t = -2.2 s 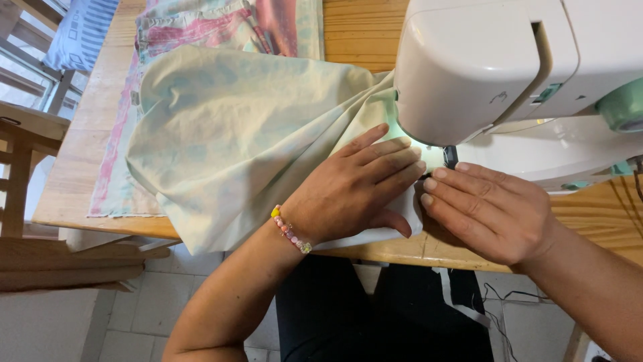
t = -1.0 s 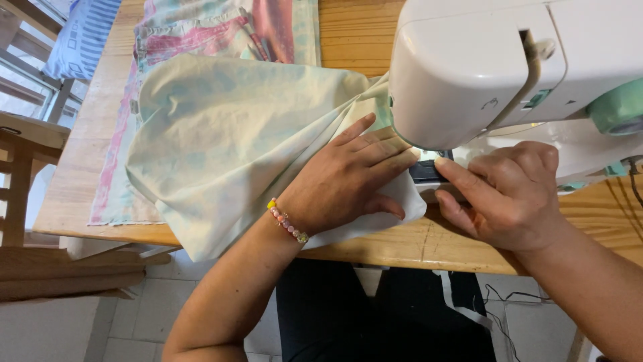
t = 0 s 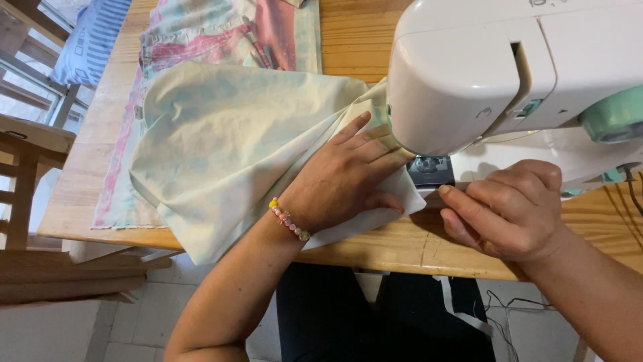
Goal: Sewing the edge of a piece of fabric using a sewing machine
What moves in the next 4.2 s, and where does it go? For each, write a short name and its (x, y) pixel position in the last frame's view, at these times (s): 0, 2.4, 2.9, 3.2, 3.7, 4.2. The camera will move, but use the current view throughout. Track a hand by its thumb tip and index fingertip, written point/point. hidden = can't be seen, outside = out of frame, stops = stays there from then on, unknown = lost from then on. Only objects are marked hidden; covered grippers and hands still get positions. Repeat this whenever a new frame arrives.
pale green and yellow tie-dye fabric: (275, 154) (262, 160) (260, 156) (262, 158) (267, 158) (274, 167)
left hand: (404, 211)/(413, 155) (383, 215)/(393, 166) (385, 219)/(395, 162) (388, 221)/(396, 165) (405, 240)/(406, 180) (353, 140)/(381, 127)

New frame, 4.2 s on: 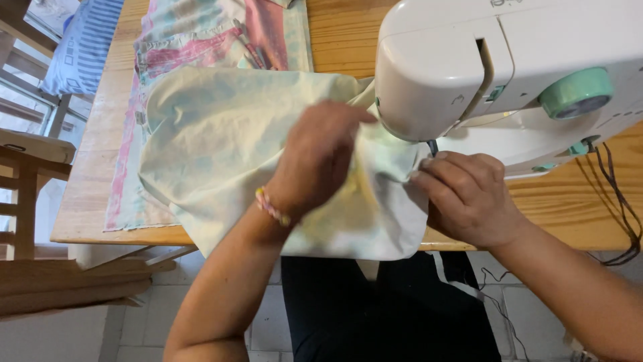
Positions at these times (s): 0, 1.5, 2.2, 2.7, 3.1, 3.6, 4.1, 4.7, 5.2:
left hand: (352, 134)/(376, 121) (424, 214)/(422, 156) (417, 215)/(421, 159) (412, 223)/(406, 158) (412, 215)/(406, 148) (417, 208)/(401, 148) (410, 214)/(402, 140) (418, 217)/(408, 144) (414, 211)/(405, 142)
right hand: (420, 185)/(416, 177) (470, 106)/(448, 83) (446, 101)/(432, 102) (425, 192)/(412, 181) (429, 195)/(417, 186) (433, 190)/(418, 181) stops

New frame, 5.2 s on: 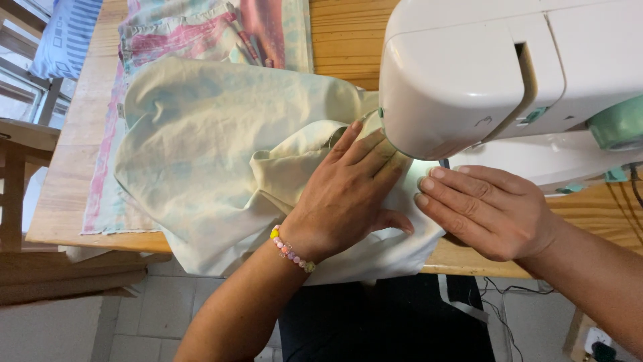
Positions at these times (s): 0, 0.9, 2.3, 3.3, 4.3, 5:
left hand: (415, 232)/(408, 154) (414, 235)/(410, 152) (409, 229)/(401, 156) (415, 247)/(409, 166) (415, 237)/(404, 161) (412, 217)/(402, 157)
right hand: (439, 218)/(420, 201) (438, 211)/(421, 195) (433, 231)/(415, 215) (426, 224)/(425, 219) (423, 217)/(425, 216) (402, 215)/(404, 210)

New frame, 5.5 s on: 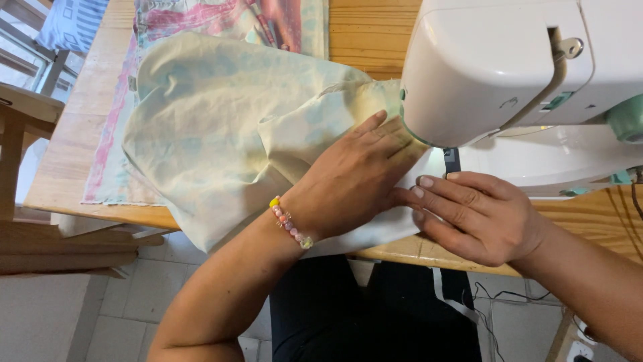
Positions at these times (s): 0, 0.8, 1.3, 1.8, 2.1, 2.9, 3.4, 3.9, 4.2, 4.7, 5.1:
pale green and yellow tie-dye fabric: (281, 141) (283, 166) (300, 175) (295, 175) (291, 171) (287, 154) stops
left hand: (414, 195)/(421, 153) (291, 118)/(292, 126) (262, 116)/(228, 110) (253, 108)/(247, 96) (313, 138)/(339, 104) (412, 201)/(424, 160) (417, 203)/(422, 153) (422, 219)/(426, 155) (424, 233)/(427, 166) (423, 229)/(427, 162) (420, 223)/(428, 160)
right hand: (422, 220)/(419, 218) (414, 246)/(412, 241) (438, 291)/(434, 282) (446, 320)/(417, 299) (450, 310)/(422, 294) (426, 237)/(417, 229) (428, 233)/(420, 223) (427, 233)/(425, 223) (428, 233)/(424, 219) (432, 234)/(427, 219) (433, 231)/(426, 221)

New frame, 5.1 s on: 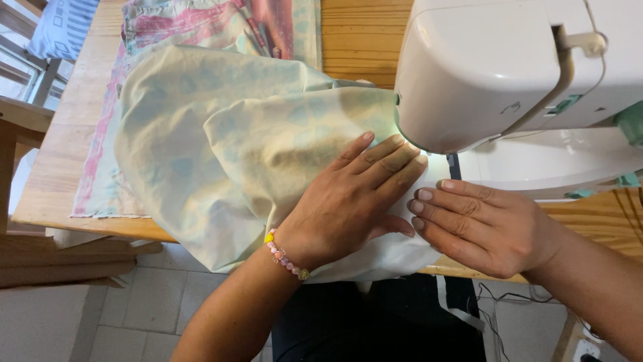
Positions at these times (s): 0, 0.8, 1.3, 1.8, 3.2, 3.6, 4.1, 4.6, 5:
right hand: (430, 238)/(422, 227) (430, 234)/(423, 223) (433, 234)/(422, 223) (428, 233)/(423, 224) (431, 230)/(426, 221) (428, 231)/(424, 221) (428, 230)/(425, 222) (432, 229)/(423, 218) (429, 225)/(423, 216)

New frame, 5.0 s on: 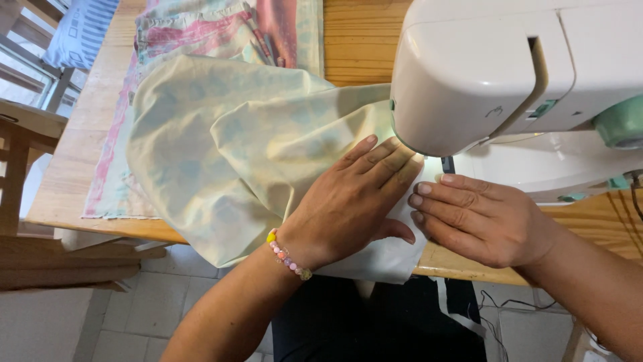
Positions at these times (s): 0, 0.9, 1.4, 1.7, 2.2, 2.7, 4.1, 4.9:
left hand: (410, 237)/(418, 163) (410, 229)/(412, 160) (408, 241)/(417, 166) (413, 235)/(416, 164) (412, 233)/(414, 161) (415, 249)/(418, 168) (416, 234)/(419, 162) (423, 244)/(418, 169)
right hand: (427, 228)/(422, 220) (426, 222)/(425, 217) (426, 227)/(428, 223) (413, 236)/(425, 235) (419, 236)/(427, 233) (419, 236)/(422, 231) (422, 235)/(423, 229) (425, 237)/(423, 229)

